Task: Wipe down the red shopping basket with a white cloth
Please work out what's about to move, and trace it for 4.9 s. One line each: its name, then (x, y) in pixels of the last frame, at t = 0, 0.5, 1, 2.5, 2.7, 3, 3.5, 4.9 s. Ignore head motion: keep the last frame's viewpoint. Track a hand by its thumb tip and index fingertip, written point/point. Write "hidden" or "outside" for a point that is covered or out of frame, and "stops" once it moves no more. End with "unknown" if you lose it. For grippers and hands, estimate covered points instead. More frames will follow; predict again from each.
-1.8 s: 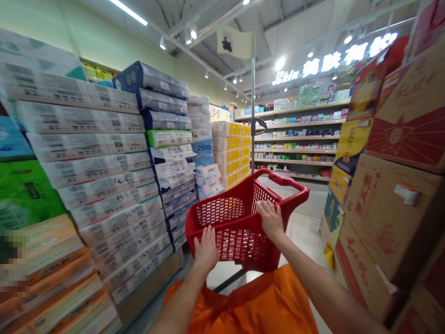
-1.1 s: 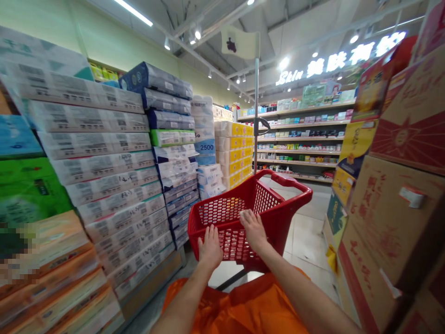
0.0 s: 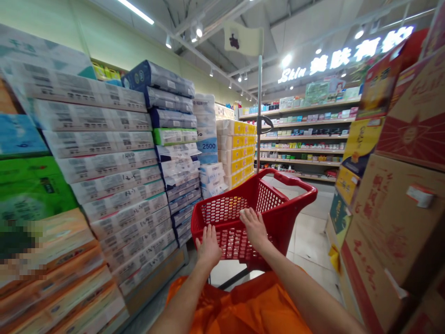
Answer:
white cloth: (244, 214) (245, 214) (257, 208) hidden (224, 220) (232, 225) (193, 230) (211, 226)
left hand: (216, 249)/(213, 227) (217, 249)/(216, 227) (216, 249)/(216, 227) (222, 239)/(224, 220) (226, 238)/(230, 221) (238, 230)/(233, 217) (198, 235)/(201, 225) (209, 235)/(214, 221)
right hand: (249, 225)/(240, 213) (250, 225)/(241, 214) (262, 219)/(253, 208) unknown

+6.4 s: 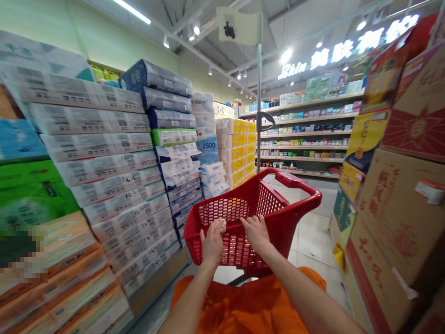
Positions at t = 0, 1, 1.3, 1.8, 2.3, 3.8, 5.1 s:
red shopping basket cart: (247, 224) (248, 224) (250, 224) (250, 223) (250, 223) (255, 218) (238, 213)
white cloth: (220, 225) (222, 224) (220, 224) (230, 224) (224, 224) (222, 231) (230, 234)
left hand: (218, 234)/(222, 221) (217, 235)/(222, 222) (217, 234)/(222, 222) (226, 233)/(232, 221) (222, 233)/(227, 221) (221, 234)/(225, 227) (227, 241)/(233, 231)
right hand: (247, 225)/(240, 219) (248, 224)/(241, 219) (248, 224)/(242, 218) (248, 224)/(243, 219) (249, 225)/(243, 218) (254, 216)/(256, 208) (242, 234)/(235, 224)

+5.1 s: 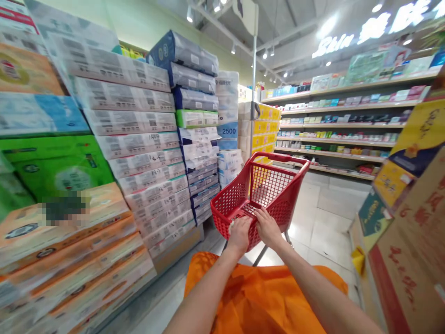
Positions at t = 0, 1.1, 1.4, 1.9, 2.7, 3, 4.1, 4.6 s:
red shopping basket cart: (257, 200) (262, 200) (259, 199) (259, 199) (261, 197) (258, 199) (267, 198) (267, 198)
white cloth: (247, 220) (263, 221) (241, 213) (242, 216) (260, 210) (279, 216) (265, 217) (260, 216)
left hand: (244, 225)/(250, 217) (258, 226)/(264, 220) (238, 221)/(245, 213) (244, 224)/(252, 215) (251, 213)/(259, 210) (242, 226)/(242, 211) (247, 231)/(249, 214) (247, 231)/(250, 215)
right hand: (259, 222)/(253, 211) (281, 216)/(281, 206) unknown

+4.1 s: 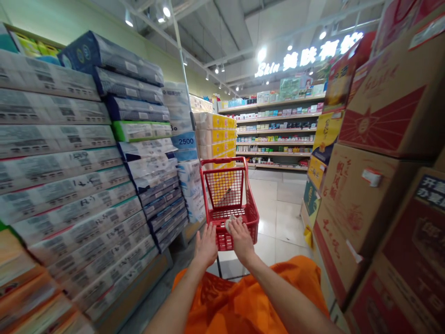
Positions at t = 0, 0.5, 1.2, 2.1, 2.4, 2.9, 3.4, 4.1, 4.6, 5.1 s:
white cloth: (229, 225) (225, 224) (245, 219) (241, 220) (218, 223) (219, 224) (222, 223) (255, 217) stops
right hand: (238, 231)/(231, 222) (234, 233)/(226, 224) (248, 229)/(241, 219) (245, 230)/(238, 219) (224, 237)/(216, 227) (226, 237)/(217, 227) (230, 235)/(221, 227) (258, 228)/(250, 218) stops

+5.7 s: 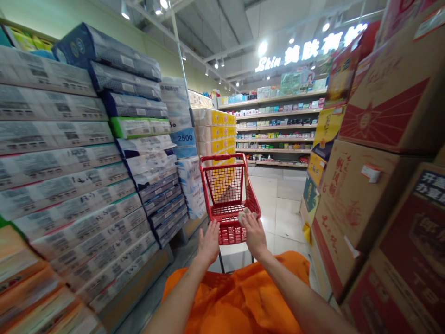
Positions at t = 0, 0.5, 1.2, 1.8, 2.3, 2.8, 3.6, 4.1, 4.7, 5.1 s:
white cloth: (243, 216) (230, 220) (215, 225) (206, 246) (214, 232) (226, 241) (224, 241) (229, 246) (246, 221) (256, 219)
left hand: (212, 239)/(220, 223) (210, 240)/(215, 223) (214, 236)/(214, 226) (215, 252)/(215, 252) (205, 250)/(208, 242) (210, 254)/(211, 244) (229, 251)/(228, 250) (216, 258)/(218, 248) (228, 256)/(232, 243) (237, 254)/(240, 240)
right hand: (248, 228)/(240, 218) (236, 230)/(229, 220) (222, 233)/(217, 220) (215, 259)/(205, 247) (220, 243)/(210, 239) (230, 250)/(218, 245) (234, 254)/(222, 245) (233, 253)/(224, 248) (253, 239)/(242, 230) (262, 237)/(253, 226)

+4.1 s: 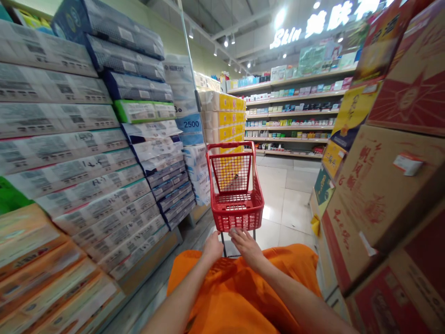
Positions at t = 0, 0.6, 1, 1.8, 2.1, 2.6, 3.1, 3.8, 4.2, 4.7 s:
white cloth: (233, 233) (251, 210) (261, 208) (259, 215) (250, 224) (234, 230) (212, 225) (231, 226) (242, 224) (253, 227)
left hand: (220, 243)/(222, 234) (232, 242)/(235, 230) (240, 241)/(244, 228) (230, 240)/(234, 224) (227, 240)/(232, 225) (214, 243)/(219, 227) (204, 247)/(208, 230) (217, 245)/(219, 227) (227, 240)/(233, 225) (229, 239)/(235, 223)
right hand: (237, 240)/(228, 234) (257, 228)/(247, 219) (267, 227)/(258, 215) (265, 230)/(257, 217) (255, 235)/(245, 225) (235, 239)/(226, 233) (218, 237)/(209, 230) (238, 237)/(227, 230) (246, 235)/(237, 226) (257, 235)/(247, 225)

